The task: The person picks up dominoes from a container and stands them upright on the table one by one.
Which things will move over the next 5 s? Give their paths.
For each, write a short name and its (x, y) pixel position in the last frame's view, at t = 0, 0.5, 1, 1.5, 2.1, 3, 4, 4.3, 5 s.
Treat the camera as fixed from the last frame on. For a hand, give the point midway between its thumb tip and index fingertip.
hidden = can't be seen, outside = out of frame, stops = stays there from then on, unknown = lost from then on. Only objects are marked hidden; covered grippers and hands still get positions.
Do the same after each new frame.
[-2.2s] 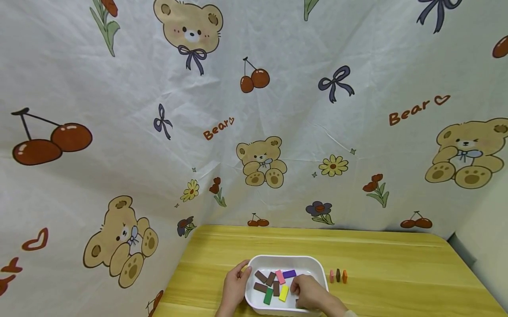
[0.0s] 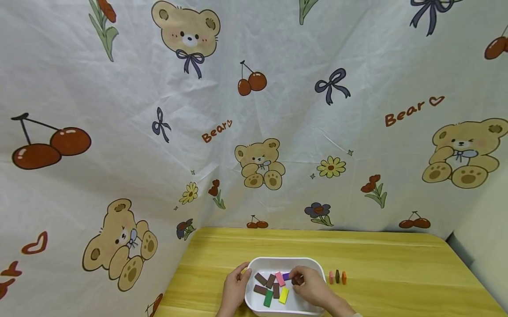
brown domino: (297, 280) (301, 277) (311, 276) (324, 273) (342, 270) (356, 275) (350, 277) stops
right hand: (296, 286) (300, 283) (310, 282) (322, 277) (342, 274) (357, 278) (353, 279) (354, 276) (336, 272)

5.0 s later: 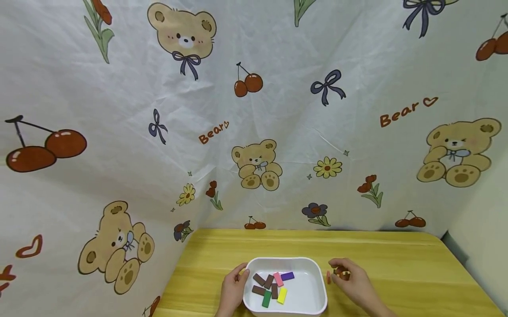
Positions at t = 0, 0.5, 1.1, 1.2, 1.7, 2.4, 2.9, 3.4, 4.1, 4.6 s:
right hand: (334, 271) (313, 275) (296, 278) (294, 278) (289, 278) (289, 277) (289, 281) (288, 284) (289, 284) (289, 280)

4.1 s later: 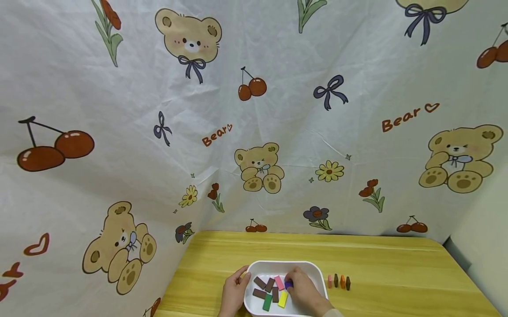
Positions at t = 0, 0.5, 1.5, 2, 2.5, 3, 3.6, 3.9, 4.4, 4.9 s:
purple domino: (289, 284) (289, 280) (297, 271) (309, 273) (321, 276) (336, 277) (351, 278) (357, 280) stops
right hand: (290, 288) (290, 283) (297, 275) (311, 277) (324, 279) (339, 281) (354, 280) (359, 280) (358, 283) (358, 286)

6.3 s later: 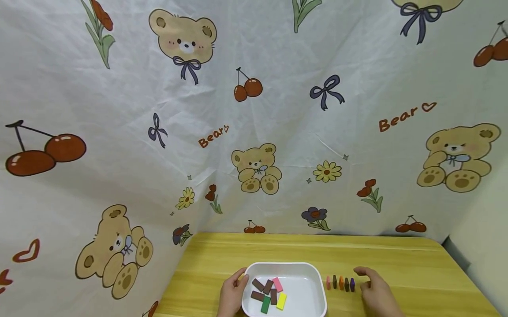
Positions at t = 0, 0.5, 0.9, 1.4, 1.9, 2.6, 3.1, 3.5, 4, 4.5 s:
right hand: (361, 279) (334, 273) (315, 275) (301, 282) (294, 287) (288, 291) (286, 300) (285, 304) (284, 309) (285, 309)

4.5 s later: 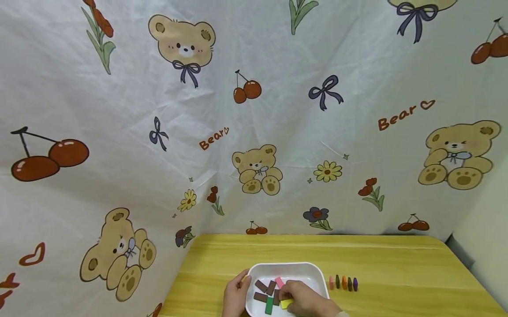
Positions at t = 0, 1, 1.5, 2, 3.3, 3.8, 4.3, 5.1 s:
yellow domino: (287, 303) (290, 287) (296, 281) (308, 283) (341, 284) (358, 279) (364, 282) (361, 283)
right hand: (287, 309) (291, 290) (297, 286) (310, 288) (343, 288) (359, 282) (365, 284) (363, 286)

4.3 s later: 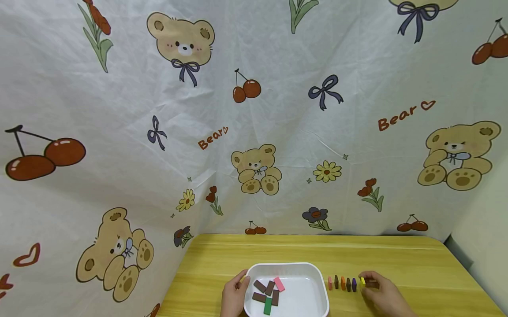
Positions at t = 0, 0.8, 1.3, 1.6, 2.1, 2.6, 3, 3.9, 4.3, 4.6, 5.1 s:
right hand: (364, 285) (362, 286) (364, 287) (368, 289) (354, 285) (331, 283) (310, 289) (290, 287) (285, 286) stops

